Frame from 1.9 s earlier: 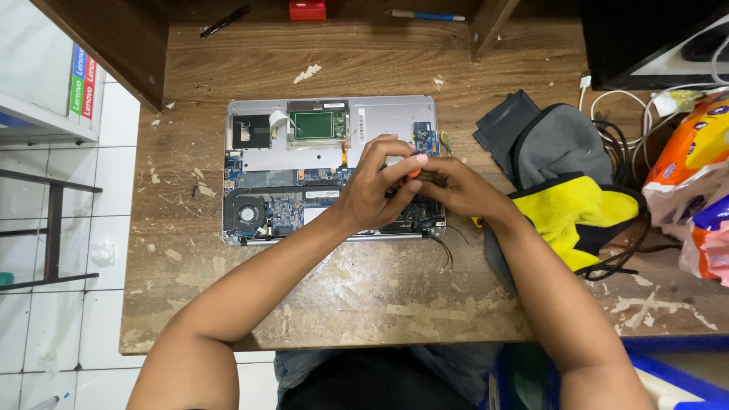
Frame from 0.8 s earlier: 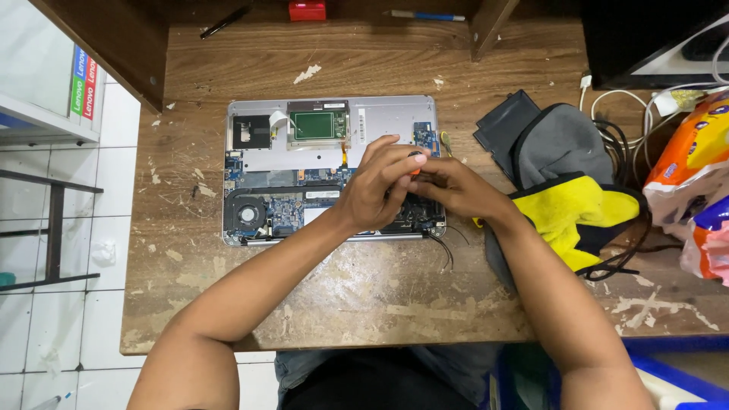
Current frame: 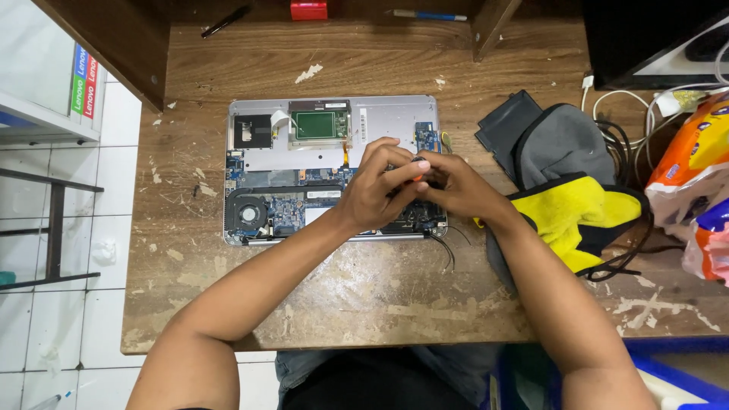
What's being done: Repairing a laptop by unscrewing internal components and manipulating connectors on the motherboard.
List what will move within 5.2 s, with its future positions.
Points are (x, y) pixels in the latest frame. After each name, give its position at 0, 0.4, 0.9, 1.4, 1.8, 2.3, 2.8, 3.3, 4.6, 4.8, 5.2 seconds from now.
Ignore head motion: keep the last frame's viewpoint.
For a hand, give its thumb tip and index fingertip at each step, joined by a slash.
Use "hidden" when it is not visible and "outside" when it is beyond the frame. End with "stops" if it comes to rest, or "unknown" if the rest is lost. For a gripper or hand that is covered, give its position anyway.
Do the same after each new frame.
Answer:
orange and black screwdriver: (417, 178) (417, 176) (415, 177) (433, 133) (436, 126) (436, 126) (438, 123) (452, 137) (454, 145) stops
left hand: (422, 184)/(427, 162) (420, 183)/(423, 161) (422, 184)/(424, 162) (398, 171)/(414, 163) (392, 181)/(404, 182) (399, 184)/(405, 181) (399, 191)/(401, 181) (397, 190)/(397, 178) stops
right hand: (414, 188)/(408, 179) (412, 193)/(409, 180) (408, 193)/(405, 178) (423, 166)/(435, 152) (422, 161)/(434, 149) (422, 159)/(433, 149) (426, 159)/(439, 150) (446, 166)/(463, 167) (413, 186)/(426, 192) (413, 186)/(426, 190) (410, 181)/(430, 185)

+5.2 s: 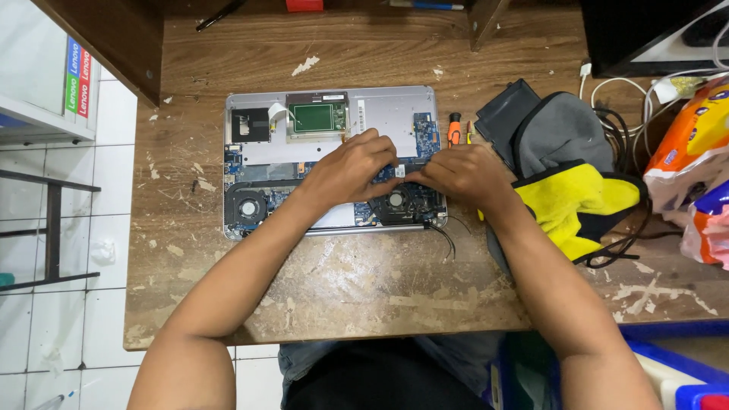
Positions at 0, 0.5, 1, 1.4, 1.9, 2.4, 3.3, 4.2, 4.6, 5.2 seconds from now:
small yellow-handled brush: (469, 139) (469, 139) (469, 139) (469, 139) (469, 139) (469, 139) (469, 139) (469, 139) (469, 139) (472, 158)
left hand: (394, 182)/(391, 169) (395, 181)/(393, 168) (394, 183)/(392, 168) (396, 181)/(392, 169) (395, 178)/(392, 169) (393, 176)/(394, 166) (389, 175)/(391, 167) (408, 185)/(401, 171) (405, 187)/(398, 184) (398, 200)/(387, 199)
right hand: (410, 171)/(430, 176) (409, 171)/(437, 176) (406, 173)/(435, 175) (408, 174)/(434, 173) (406, 180)/(408, 158) (405, 181)/(408, 170) (415, 186)/(412, 176) (412, 175)/(406, 172) (428, 158)/(434, 163) (463, 154)/(476, 142)

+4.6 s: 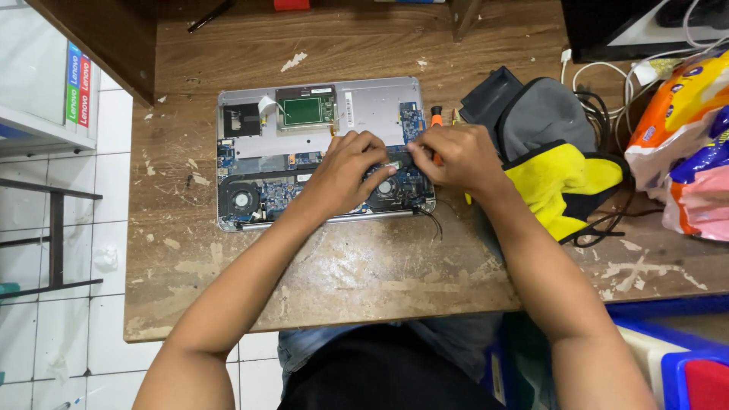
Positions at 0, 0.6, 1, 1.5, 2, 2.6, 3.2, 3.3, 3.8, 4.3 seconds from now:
small yellow-handled brush: (456, 121) (457, 144) (412, 142) (392, 149) (393, 159) (392, 162) (401, 156) (401, 159) (404, 164) (397, 169)
small white-labelled wireless card: (393, 166) (381, 161) (373, 158) (362, 153) (371, 157) (368, 160) stops
left hand: (392, 172)/(385, 170) (386, 186)/(376, 185) (377, 160)/(375, 163) (364, 154)/(374, 146) (373, 166)/(372, 168) (371, 165)/(371, 167) (369, 165)/(369, 165) (367, 160)/(369, 161) stops
right hand: (413, 144)/(419, 148) (450, 141)/(462, 128) (413, 145)/(398, 124) (404, 156)/(383, 138) (386, 161)/(388, 160) (391, 163)/(397, 165) (393, 155)/(396, 154) (389, 158)/(392, 158) (389, 160)/(393, 160) (388, 166)/(393, 166)

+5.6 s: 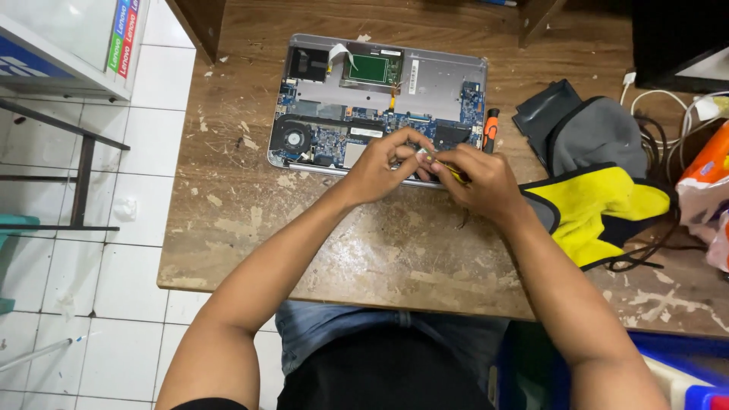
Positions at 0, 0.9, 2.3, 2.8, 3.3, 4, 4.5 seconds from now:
small yellow-handled brush: (451, 171) (457, 170) (464, 161) (462, 170) (466, 163) (463, 161) (464, 169)
left hand: (421, 158)/(436, 147) (433, 170)/(445, 161) (429, 168)/(443, 164) (430, 168)/(442, 167) stops
right hand: (433, 165)/(431, 160) (438, 158)/(439, 158) (450, 151)/(449, 155) (441, 166)/(443, 165) (450, 154)/(450, 154) (448, 156)/(446, 154) (444, 158)/(444, 160)

